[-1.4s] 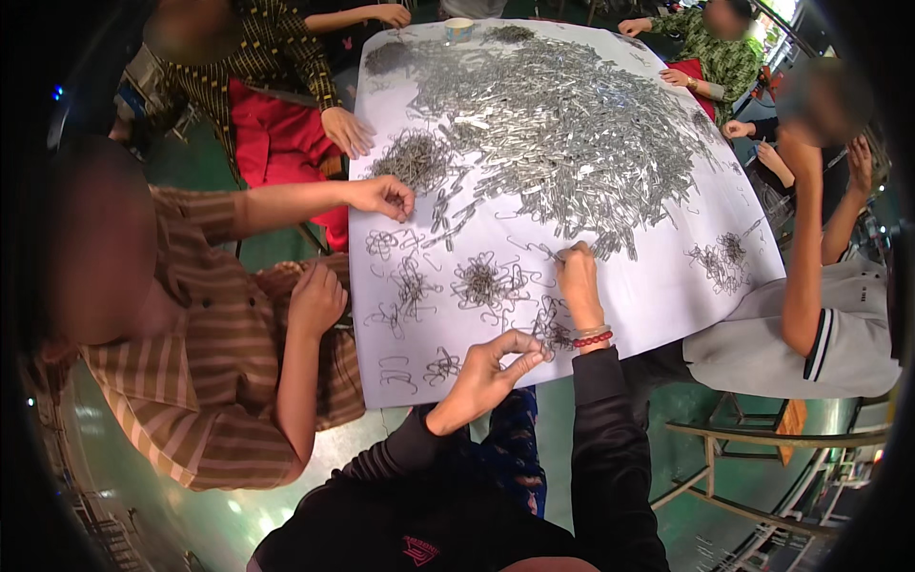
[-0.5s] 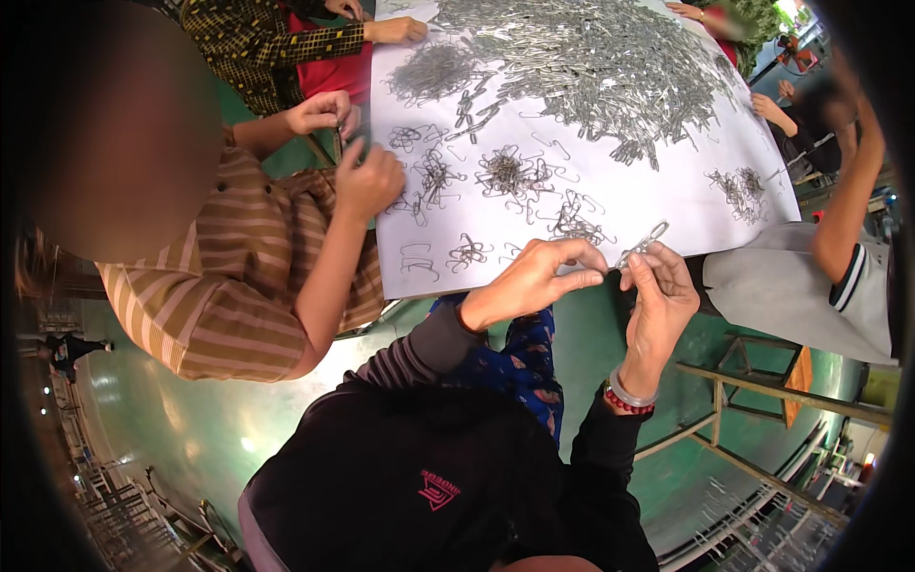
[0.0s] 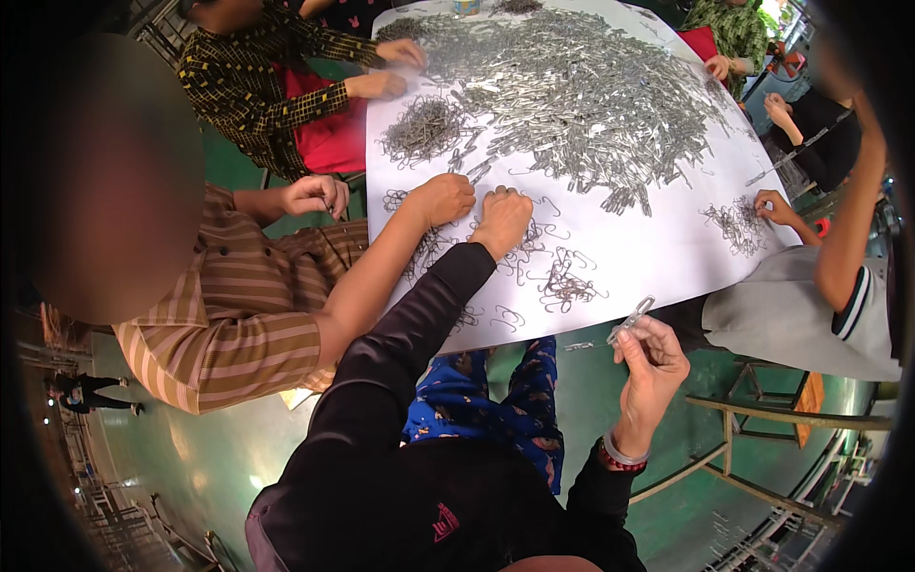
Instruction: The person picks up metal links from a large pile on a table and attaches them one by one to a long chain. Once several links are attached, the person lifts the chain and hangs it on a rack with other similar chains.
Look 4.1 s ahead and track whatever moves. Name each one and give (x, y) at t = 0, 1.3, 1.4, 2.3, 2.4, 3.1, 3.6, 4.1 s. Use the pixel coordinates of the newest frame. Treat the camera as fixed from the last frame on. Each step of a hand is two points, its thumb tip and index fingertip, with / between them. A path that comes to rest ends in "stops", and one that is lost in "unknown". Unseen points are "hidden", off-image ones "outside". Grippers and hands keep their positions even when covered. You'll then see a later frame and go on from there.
long chain of metal links and hooks: (600, 340) (592, 358) (585, 361) (603, 359) (610, 366) (604, 359) (612, 364) (610, 367)
flat metal link: hidden (650, 210) (636, 206) (632, 333) (645, 343) (632, 354) (627, 356) hidden
left hand: (515, 211)/(513, 211) (589, 353)/(590, 349) (578, 358)/(583, 351) (594, 363)/(595, 356) (602, 368)/(604, 358) (513, 176)/(515, 172) (563, 240)/(560, 237) (610, 365)/(612, 354)
right hand: (621, 332)/(635, 321) (650, 202)/(656, 203) (633, 205)/(639, 204) (618, 337)/(627, 312) (631, 344)/(643, 322) (627, 357)/(632, 336) (619, 362)/(628, 349) (598, 371)/(608, 357)

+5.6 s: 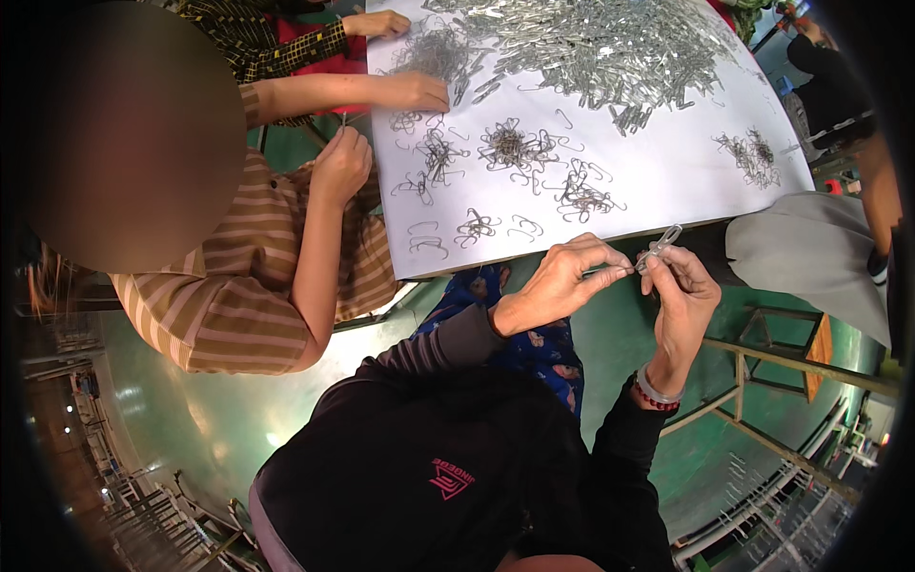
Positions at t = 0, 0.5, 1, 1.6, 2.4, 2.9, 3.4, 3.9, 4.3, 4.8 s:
long chain of metal links and hooks: (636, 266) (620, 263) (612, 273) (593, 286) (621, 277) (629, 291) (626, 294) (629, 278) (598, 279) (607, 284)
flat metal link: (659, 247) (648, 248) (639, 252) (625, 266) hidden hidden hidden hidden hidden hidden
flat metal link: hidden hidden hidden hidden hidden (637, 124) (653, 187) (651, 255) (638, 259) (648, 264)
left hand: (621, 275)/(625, 267) (558, 166)/(558, 162) (565, 125)/(560, 121) (573, 151)/(572, 148) (631, 259)/(630, 256) (624, 293)/(625, 288) (623, 299)/(622, 291) (622, 289)/(616, 276) (485, 166)/(488, 157) (485, 158)/(478, 154)
right hand: (652, 259)/(657, 250) (634, 264)/(644, 253) (627, 267)/(636, 259) (614, 277)/(622, 269) (610, 289)/(621, 280) (633, 114)/(637, 116) (657, 181)/(659, 173) (645, 271)/(656, 257) (624, 272)/(637, 264) (636, 278)/(649, 268)

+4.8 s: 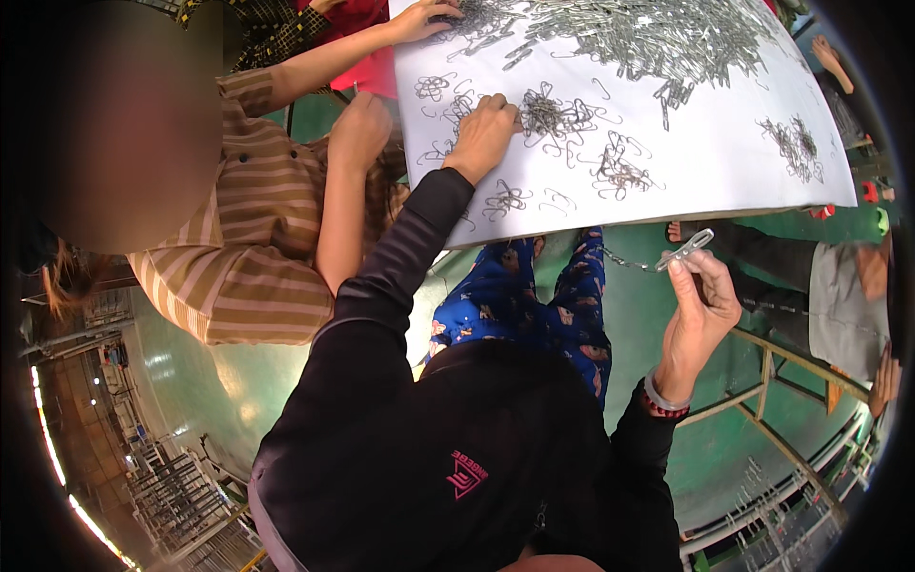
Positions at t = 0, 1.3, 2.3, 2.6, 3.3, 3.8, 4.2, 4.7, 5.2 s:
long chain of metal links and hooks: (640, 266) (622, 275) (645, 253) (665, 253) (652, 223) (635, 229) (631, 229) (642, 226) (624, 237)
flat metal link: (685, 249) (654, 256) hidden hidden hidden hidden hidden hidden hidden
flat metal link: hidden hidden hidden hidden (662, 179) (660, 203) (669, 201) (682, 179) (652, 206)
left hand: (518, 126)/(510, 121) (544, 95)/(540, 90) (656, 237)/(657, 234) (659, 260)/(660, 253) (644, 239)/(643, 229) (624, 242)/(624, 220) (553, 149)/(550, 145) (567, 114)/(571, 110) (634, 165)/(637, 159)
right hand: (671, 263)/(686, 254) (639, 270)/(654, 259) (645, 260)/(652, 251) (700, 143)/(698, 150) (659, 198)/(662, 189) (652, 217)/(661, 208) (658, 215)/(667, 207) (676, 204)/(688, 181) (649, 224)/(658, 208)

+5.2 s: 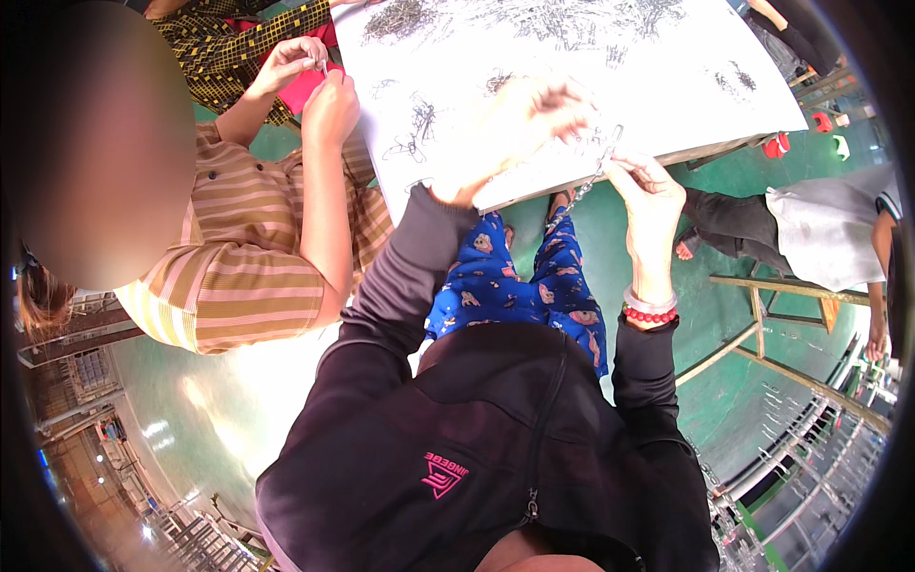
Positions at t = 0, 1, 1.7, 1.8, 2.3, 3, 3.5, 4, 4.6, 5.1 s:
long chain of metal links and hooks: (589, 183) (534, 235) (623, 208) (635, 189) (630, 197) (599, 188) (627, 160) (744, 218) (771, 427) (729, 568)
flat metal link: hidden (615, 67) (636, 109) (642, 135) (637, 148) (619, 148) (635, 142) hidden hidden hidden
left hand: (583, 111)/(585, 107) (595, 171)/(597, 175) (612, 188)/(614, 183) (613, 184)/(614, 177) (596, 180)/(597, 168) (553, 122)/(550, 119) (631, 134)/(624, 121) (792, 208)/(807, 184) (622, 203)/(622, 206) (596, 188)/(599, 188)
right hand: (609, 165)/(614, 149) (615, 63)/(619, 67) (632, 119)/(637, 106) (635, 144)/(642, 128) (629, 163)/(639, 150) (614, 164)/(624, 149) (623, 169)/(634, 153) (799, 223)/(817, 220) unknown

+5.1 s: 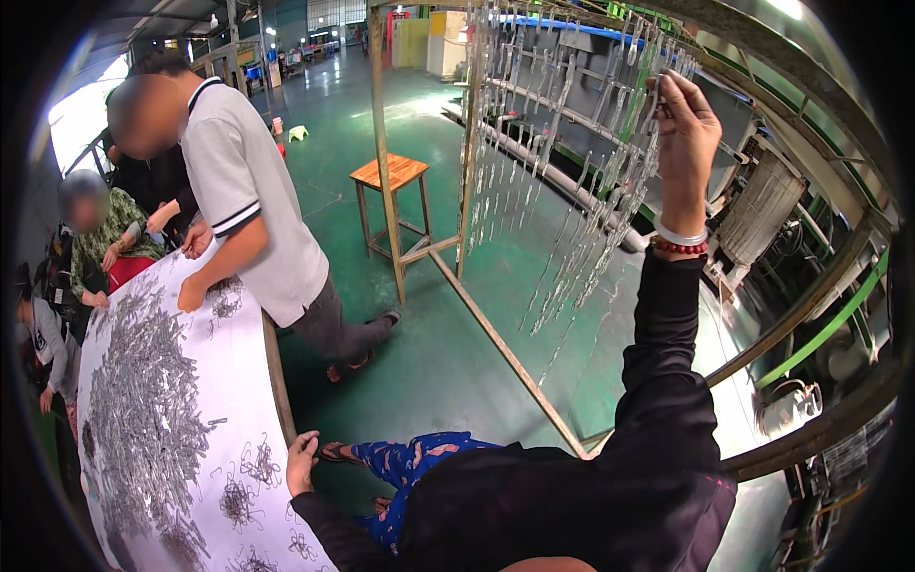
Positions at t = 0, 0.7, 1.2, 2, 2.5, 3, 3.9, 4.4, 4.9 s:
long chain of metal links and hooks: (615, 229) (647, 183) (634, 197) hidden hidden hidden hidden hidden hidden
left hand: (315, 438)/(316, 433) (314, 439)/(316, 435) (311, 440)/(314, 434) (366, 489)/(359, 497) (242, 522)/(242, 522) (233, 476)/(226, 480) (263, 503)/(263, 507) (247, 486)/(249, 488) (268, 489)/(270, 488)
right hand: (669, 81)/(666, 69) (705, 50)/(700, 43) (691, 29)/(685, 24) (332, 272)/(316, 247) (430, 245)/(421, 233) (381, 271)/(371, 260) (365, 296)/(357, 291) (263, 397)/(259, 397) (246, 419)/(241, 418)

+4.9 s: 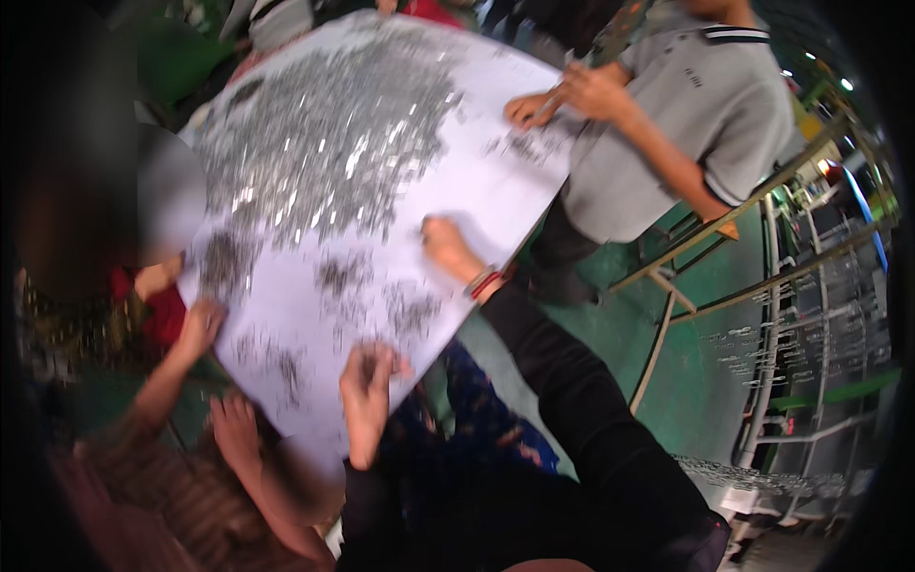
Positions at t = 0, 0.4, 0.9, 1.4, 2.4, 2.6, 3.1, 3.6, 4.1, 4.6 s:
short chain of metal links and hooks: (423, 233) (419, 333) (412, 349) (457, 364) (480, 360) (478, 362) (479, 377) (472, 363) (459, 360) (464, 365)
flat metal link: hidden hidden hidden (414, 207) (492, 332) (492, 331) (482, 351) hidden hidden hidden
flat metal link: hidden hidden hidden (395, 233) (395, 233) (395, 233) (395, 233) (395, 233) (395, 233) (453, 309)
left hand: (390, 354)/(391, 352) (406, 338)/(405, 333) (407, 350)/(409, 347) (452, 372)/(449, 367) (404, 347)/(393, 338) (378, 329)/(373, 330) (425, 342)/(423, 337) (460, 369)/(456, 363) (453, 368)/(450, 363) (458, 373)/(452, 368)
right hand: (426, 244)/(423, 238) (427, 343)/(424, 332) (437, 260)/(432, 262) (413, 221)/(416, 210) (487, 347)/(493, 330) (490, 346)/(495, 328) (480, 371)/(483, 353) (468, 379)/(474, 366) (424, 232)/(415, 224) (452, 300)/(449, 282)

